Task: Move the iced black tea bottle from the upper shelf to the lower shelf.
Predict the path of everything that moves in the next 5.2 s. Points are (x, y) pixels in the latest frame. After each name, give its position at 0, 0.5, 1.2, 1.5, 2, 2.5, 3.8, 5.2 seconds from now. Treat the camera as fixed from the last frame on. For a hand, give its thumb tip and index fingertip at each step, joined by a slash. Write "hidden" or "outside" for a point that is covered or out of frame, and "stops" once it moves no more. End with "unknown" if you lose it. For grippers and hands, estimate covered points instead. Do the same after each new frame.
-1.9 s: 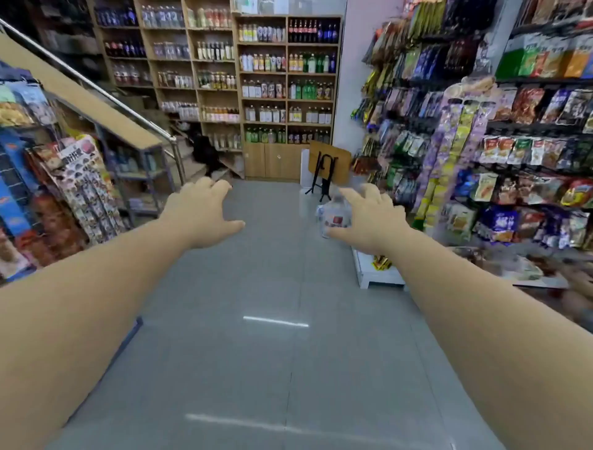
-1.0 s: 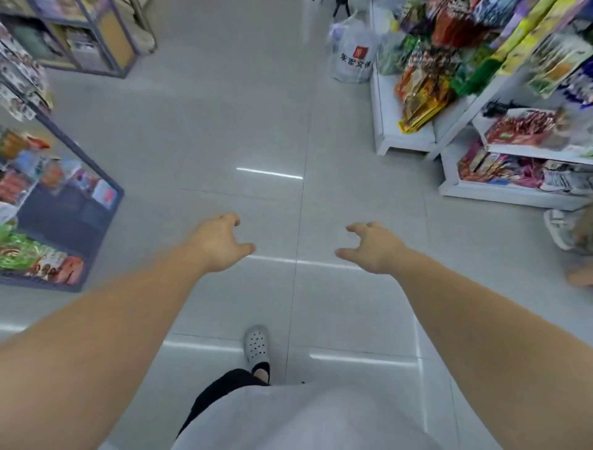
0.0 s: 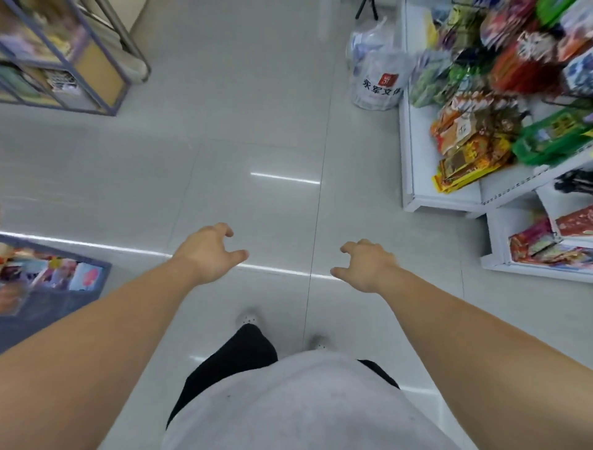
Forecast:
left hand: (247, 252)/(230, 234) (222, 110)/(213, 104) outside outside outside outside outside outside
right hand: (332, 268)/(343, 248) (291, 127)/(305, 119) outside/(307, 0) outside outside outside outside outside

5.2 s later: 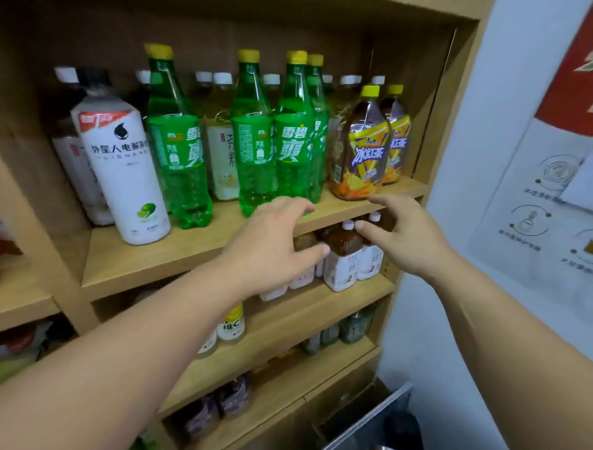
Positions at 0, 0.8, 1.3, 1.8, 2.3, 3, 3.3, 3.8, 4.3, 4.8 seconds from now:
iced black tea bottle with yellow cap: (361, 148) (368, 144) (373, 148) (396, 159) (387, 276) (292, 425) (290, 397) (275, 379) (268, 372) (266, 368)
left hand: (327, 244)/(316, 204) (378, 171)/(345, 132) (382, 156)/(353, 130) (398, 177)/(374, 153) (397, 292)/(354, 250) outside/(280, 410) (297, 413)/(274, 382) (283, 394)/(262, 369) (268, 394)/(262, 383) (271, 403)/(266, 378)
right hand: (358, 224)/(367, 198) (381, 132)/(384, 110) (382, 142)/(388, 114) (409, 158)/(417, 125) (405, 275)/(399, 238) (305, 445)/(300, 399) (299, 405)/(293, 373) (286, 387)/(285, 357) (275, 385)/(277, 370) (270, 379)/(278, 373)

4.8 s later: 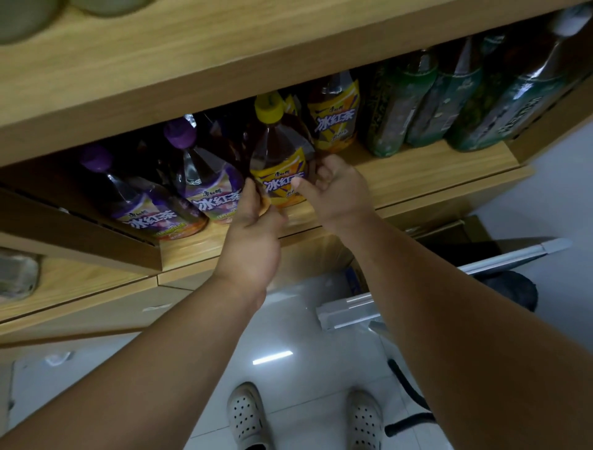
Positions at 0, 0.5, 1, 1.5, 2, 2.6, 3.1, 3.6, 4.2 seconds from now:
left hand: (282, 219)/(278, 174) (253, 229)/(216, 155) unknown
right hand: (288, 179)/(310, 173) (423, 160)/(434, 147) unknown

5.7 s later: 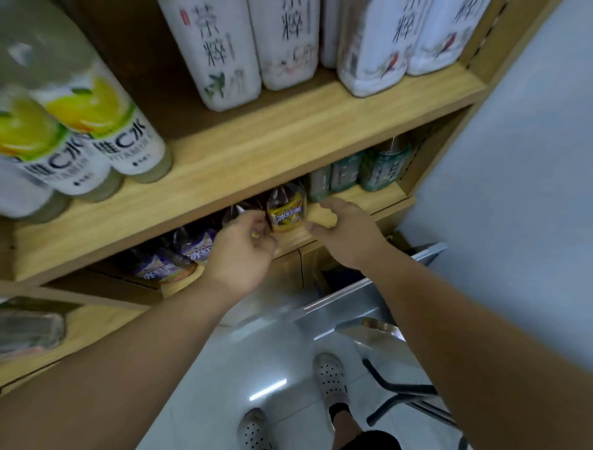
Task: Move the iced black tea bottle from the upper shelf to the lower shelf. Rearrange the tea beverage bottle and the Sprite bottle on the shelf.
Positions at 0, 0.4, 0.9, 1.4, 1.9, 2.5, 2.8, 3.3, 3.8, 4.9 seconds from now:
left hand: (273, 236)/(272, 221) (190, 225)/(193, 169) unknown
right hand: (308, 221)/(321, 200) (274, 163)/(306, 122) unknown

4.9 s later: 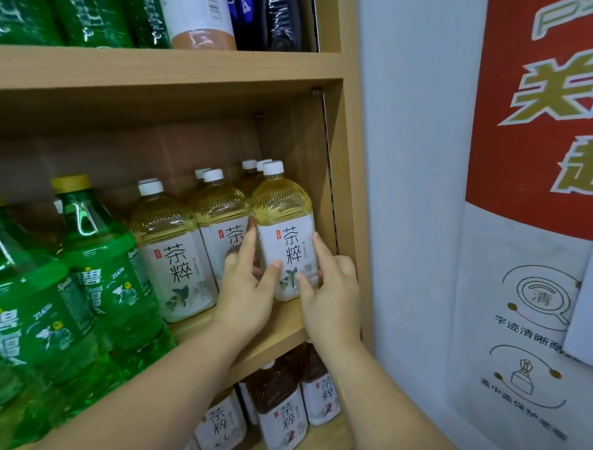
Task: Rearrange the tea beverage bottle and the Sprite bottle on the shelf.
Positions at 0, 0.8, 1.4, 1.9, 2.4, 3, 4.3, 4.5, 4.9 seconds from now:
pale green tea bottle with white label: (284, 234) (246, 250) stops
green Sprite bottle: (37, 325) (37, 325) (37, 325) (3, 338) outside hidden outside outside outside
left hand: (276, 258)/(255, 216) (229, 285)/(218, 236) outside (20, 360)/outside (41, 361)/outside unknown
right hand: (301, 273)/(319, 231) (257, 271)/(275, 238) (30, 334)/(69, 282) (48, 373)/(78, 299) (51, 390)/(48, 309) outside outside outside (126, 220)/(137, 218)

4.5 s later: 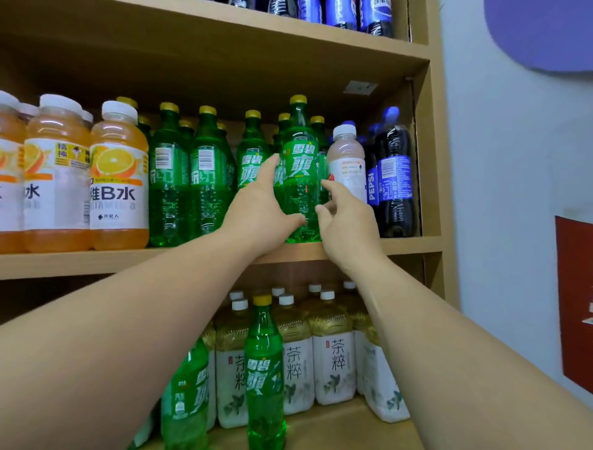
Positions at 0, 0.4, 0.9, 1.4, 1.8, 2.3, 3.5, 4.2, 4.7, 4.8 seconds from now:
green Sprite bottle: (265, 376) (265, 376) (265, 370) (266, 329) (266, 201) (265, 148) (262, 167) (260, 210) stops
green Sprite bottle: (186, 390) (186, 390) (186, 390) (186, 390) (186, 390) (186, 390) (186, 390) (186, 390) (171, 398) (167, 400)
left hand: (306, 215)/(276, 150) (253, 356)/(247, 320) (261, 403)/(248, 361) (268, 376)/(247, 322) (263, 250)/(238, 178) (272, 168)/(248, 126) (270, 201)/(238, 153) (178, 416)/(163, 376) (186, 446)/(165, 393) (185, 445)/(169, 397)
right hand: (320, 205)/(323, 178) (294, 333)/(298, 331) (270, 404)/(279, 353) (273, 374)/(290, 307) (276, 250)/(305, 187) (274, 174)/(292, 135) (301, 215)/(319, 180) (213, 393)/(226, 354) (200, 437)/(204, 389) (194, 443)/(202, 397)

